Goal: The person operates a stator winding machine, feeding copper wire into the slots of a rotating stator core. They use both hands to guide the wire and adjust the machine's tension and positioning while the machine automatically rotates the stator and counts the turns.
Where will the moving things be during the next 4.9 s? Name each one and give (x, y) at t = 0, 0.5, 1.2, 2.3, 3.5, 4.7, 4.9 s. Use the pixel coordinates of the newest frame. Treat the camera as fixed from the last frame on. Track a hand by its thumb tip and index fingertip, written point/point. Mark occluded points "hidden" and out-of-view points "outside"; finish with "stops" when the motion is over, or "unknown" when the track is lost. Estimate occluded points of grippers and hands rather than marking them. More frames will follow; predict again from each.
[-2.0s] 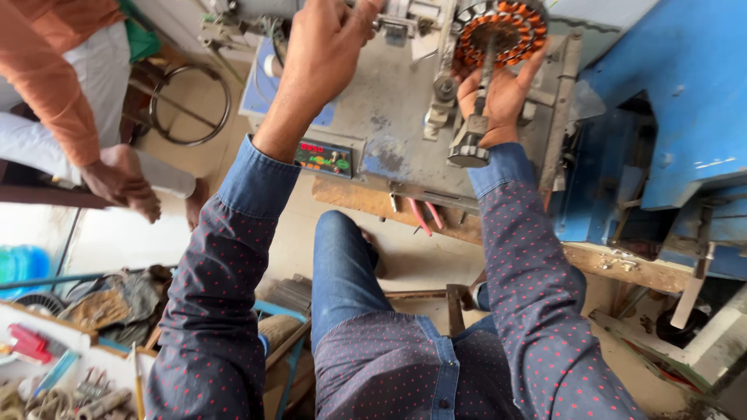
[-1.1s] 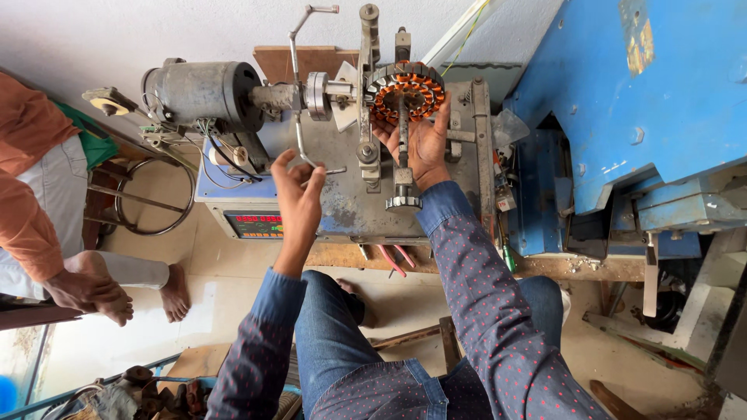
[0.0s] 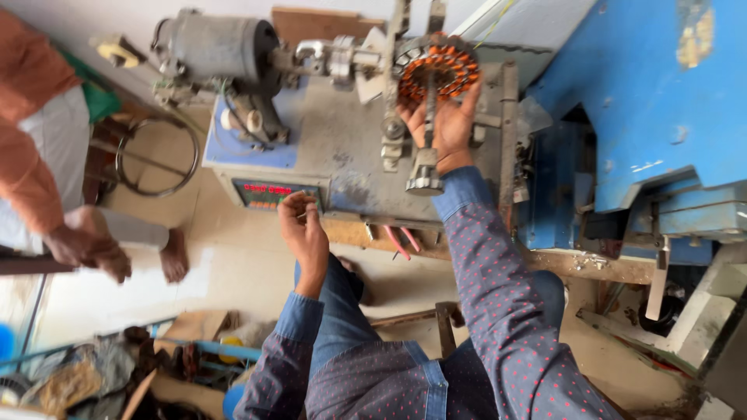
left hand: (310, 204)/(305, 195) (334, 225)/(300, 202) (331, 232)/(304, 202) (385, 185)/(378, 193) stops
right hand: (482, 85)/(431, 64) (490, 82)/(429, 71) (482, 82)/(426, 60) (482, 80)/(424, 60) (483, 82)/(425, 58) (484, 83)/(431, 66) (491, 71)/(439, 61)

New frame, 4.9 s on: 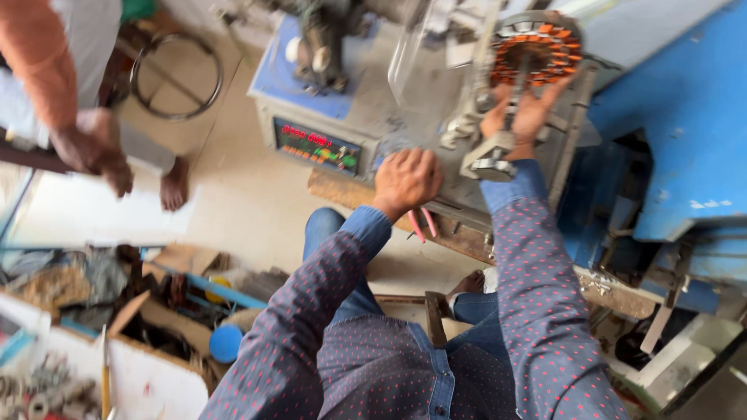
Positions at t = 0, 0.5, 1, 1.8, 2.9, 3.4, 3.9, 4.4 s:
stator core with copper windings: (535, 51) (546, 49) (551, 44) (540, 48) (529, 50) stops
right hand: (579, 69)/(524, 46) (578, 67)/(530, 20) (559, 62)/(514, 28) (583, 69)/(546, 27) (577, 73)/(523, 45) (573, 80)/(513, 65) (576, 83)/(523, 53) (576, 80)/(509, 57)

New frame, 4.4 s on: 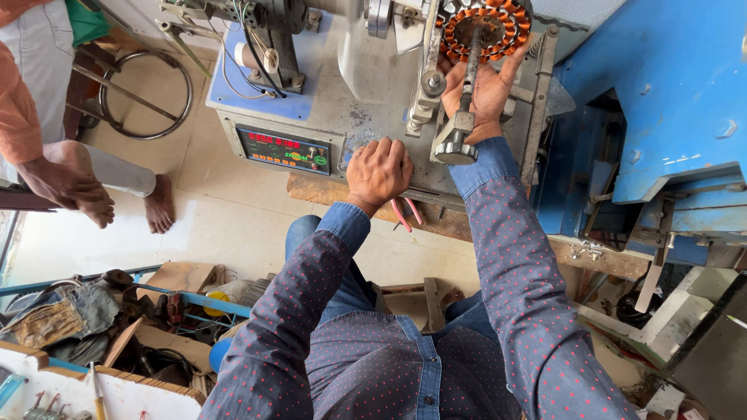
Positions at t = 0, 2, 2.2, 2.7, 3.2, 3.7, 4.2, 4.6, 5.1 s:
right hand: (532, 49)/(464, 34) (534, 51)/(474, 27) (534, 51)/(473, 30) (532, 48)/(479, 19) (529, 49)/(487, 19) (530, 49)/(487, 22) (532, 47)/(489, 22) (530, 53)/(475, 26) (530, 50)/(477, 22)

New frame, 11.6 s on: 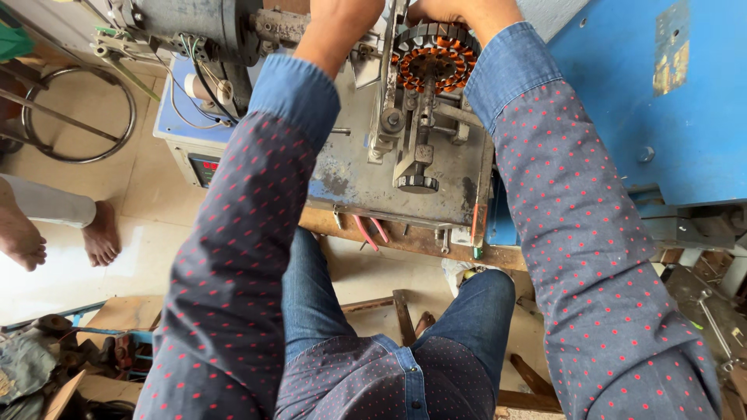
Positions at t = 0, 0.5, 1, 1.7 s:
right hand: (409, 20)/(426, 22) (414, 24)/(427, 31) outside (466, 223)/(475, 216)

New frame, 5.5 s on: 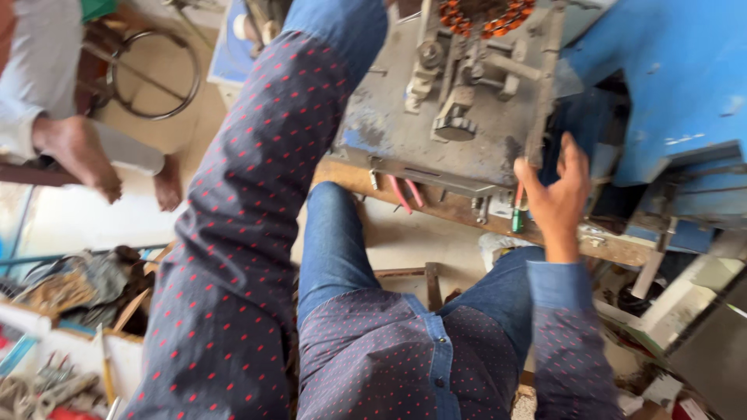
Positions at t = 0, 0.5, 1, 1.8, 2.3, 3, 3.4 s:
right hand: (521, 163)/(555, 135) outside/(505, 5) outside outside outside outside outside

